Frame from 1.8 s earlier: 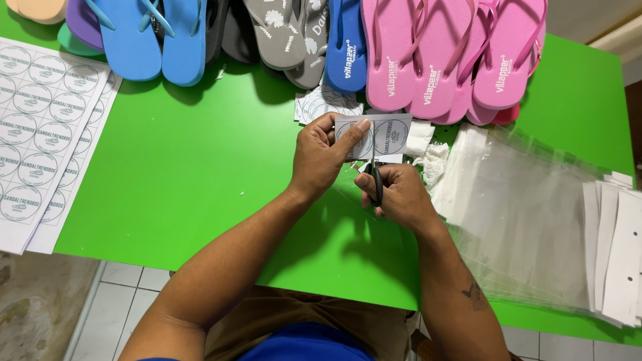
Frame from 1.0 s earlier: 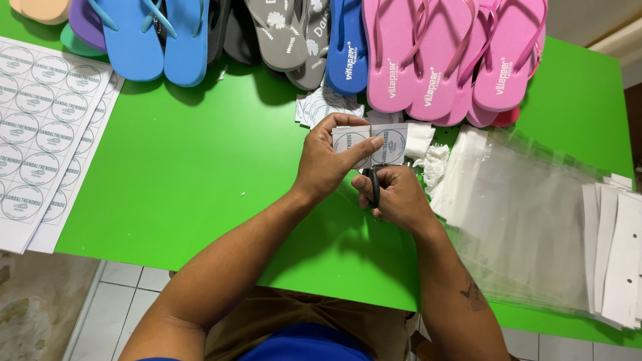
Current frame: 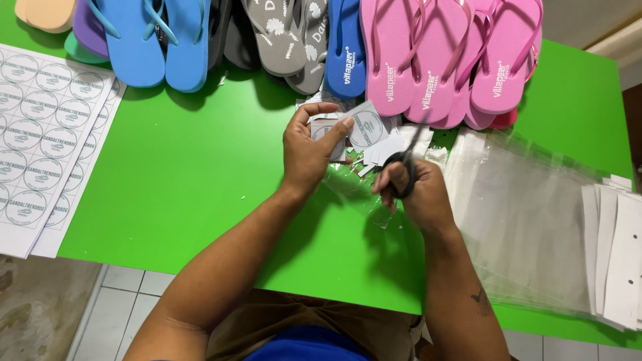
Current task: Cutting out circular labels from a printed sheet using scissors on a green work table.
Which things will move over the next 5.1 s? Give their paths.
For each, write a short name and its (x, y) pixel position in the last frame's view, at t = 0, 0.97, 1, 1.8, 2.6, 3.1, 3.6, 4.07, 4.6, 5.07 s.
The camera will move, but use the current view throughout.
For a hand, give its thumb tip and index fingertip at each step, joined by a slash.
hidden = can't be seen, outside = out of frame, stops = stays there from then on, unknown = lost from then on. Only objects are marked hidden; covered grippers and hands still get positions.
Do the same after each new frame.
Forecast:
black-handled scissors: (407, 158) (449, 151) (450, 151) (427, 153) (378, 173) stops
square paper label with round logo: (365, 126) (401, 151) (402, 151) (382, 147) (358, 117) (364, 123) (367, 125) (367, 125) (364, 123) (362, 121)
square paper label with round logo: (327, 139) (335, 201) stops
left hand: (350, 121)/(334, 109) (392, 168)/(372, 164) (396, 169)/(373, 163) (386, 154)/(374, 156) (358, 123)/(346, 129) (368, 128)/(355, 134) (368, 130)/(353, 137) (368, 130)/(354, 137) (365, 129)/(354, 135) (366, 126)/(353, 131)
right hand: (388, 161)/(382, 183) (413, 140)/(443, 137) (414, 140)/(444, 137) (390, 149)/(418, 143) (364, 178)/(361, 199) (366, 177)/(363, 200) stops

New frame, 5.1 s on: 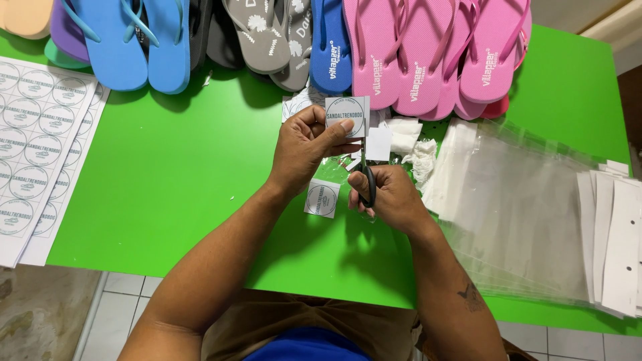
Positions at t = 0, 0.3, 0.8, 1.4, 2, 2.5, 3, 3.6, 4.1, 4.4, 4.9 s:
square paper label with round logo: (346, 117) (346, 116) (338, 122) (341, 126) (341, 125) (337, 128) (340, 134) (339, 133) (338, 133) (338, 134) (344, 138)

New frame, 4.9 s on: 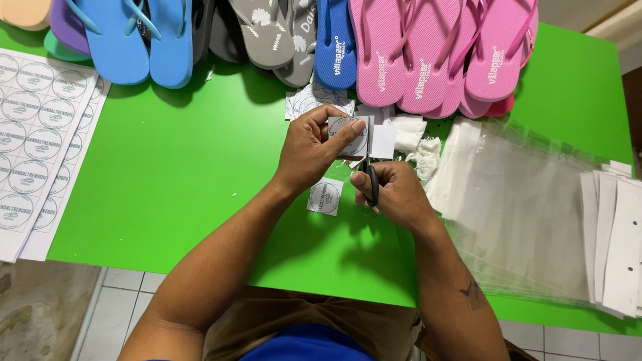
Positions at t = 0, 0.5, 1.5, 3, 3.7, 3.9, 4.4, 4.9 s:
black-handled scissors: (369, 167) (369, 166) (369, 164) (408, 142) (394, 156) (391, 150) (413, 141) (415, 139)
square paper label with round logo: (348, 135) (348, 135) (348, 138) (323, 108) stops
square paper label with round logo: (325, 197) (325, 197) (325, 197) (325, 197) (340, 180) (348, 161) (368, 135) (367, 132)
left hand: (351, 126)/(346, 126) (353, 126)/(349, 125) (358, 126)/(355, 127) (344, 188)/(333, 159) (342, 185)/(350, 150) (349, 166)/(354, 126) (366, 145)/(359, 145) (366, 139)/(358, 144)
right hand: (349, 171)/(357, 198) (350, 171)/(357, 198) (352, 168)/(360, 198) (399, 134)/(379, 167) (350, 176)/(377, 143) (358, 163)/(387, 141) (378, 147)/(407, 137) (385, 141)/(406, 136)

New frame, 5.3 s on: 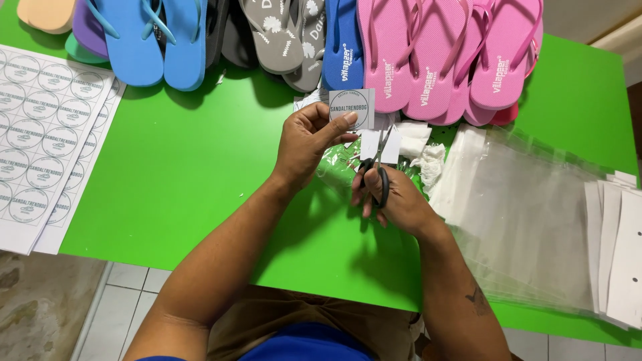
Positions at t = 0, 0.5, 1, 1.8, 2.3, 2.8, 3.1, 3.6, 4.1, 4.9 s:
square paper label with round logo: (351, 109) (359, 120) (362, 122) (361, 121) (359, 119) (358, 119) (357, 119) (350, 123) stops
left hand: (351, 117)/(341, 125) (364, 125)/(347, 132) (364, 128)/(349, 134) (363, 127)/(347, 133) (362, 126)/(346, 131) (361, 124)/(346, 130) (362, 123)/(348, 129) (360, 119)/(355, 121) (363, 124)/(358, 124) (363, 123)/(357, 122)
right hand: (368, 166)/(354, 186) (361, 173)/(355, 199) (362, 173)/(355, 199) (359, 170)/(355, 200) (358, 171)/(356, 202) (356, 170)/(357, 203) (356, 172)/(357, 203) (349, 175)/(354, 201) stops

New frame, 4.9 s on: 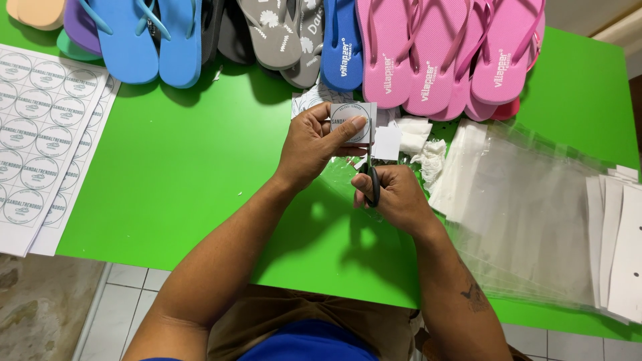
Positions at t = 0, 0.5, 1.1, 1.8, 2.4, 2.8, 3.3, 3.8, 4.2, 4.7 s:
square paper label with round logo: (352, 123) (348, 125) (351, 130) (351, 129) (349, 131) (353, 136) stops

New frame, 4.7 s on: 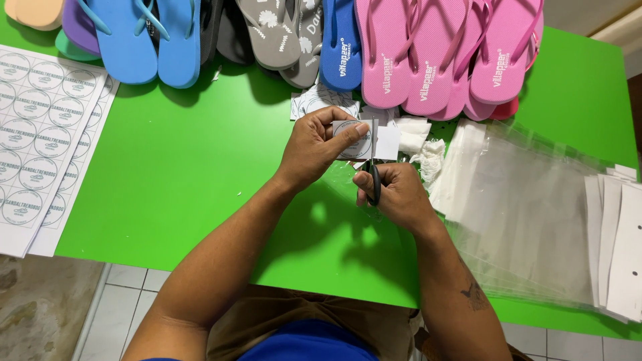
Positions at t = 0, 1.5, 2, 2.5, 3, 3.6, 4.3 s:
black-handled scissors: (373, 165) (401, 149) (379, 148) (390, 144) (438, 123) (396, 161) (389, 167)
square paper label with round logo: (352, 139) (327, 114) stops
clear plastic wrapper with paper scraps: (345, 172) (345, 172) (345, 172) (345, 172) (345, 172) (390, 215) (380, 189)
left hand: (365, 129)/(361, 127) (320, 87)/(313, 80) (390, 175)/(387, 143) (351, 140)/(331, 108) (357, 199)/(354, 181) (368, 227)/(358, 193) (378, 210)/(372, 182)
right hand: (351, 169)/(358, 197) (379, 145)/(376, 181) (371, 161)/(368, 182) (380, 161)/(393, 179) (428, 139)/(439, 154) (393, 159)/(409, 183) (368, 166)/(389, 148)

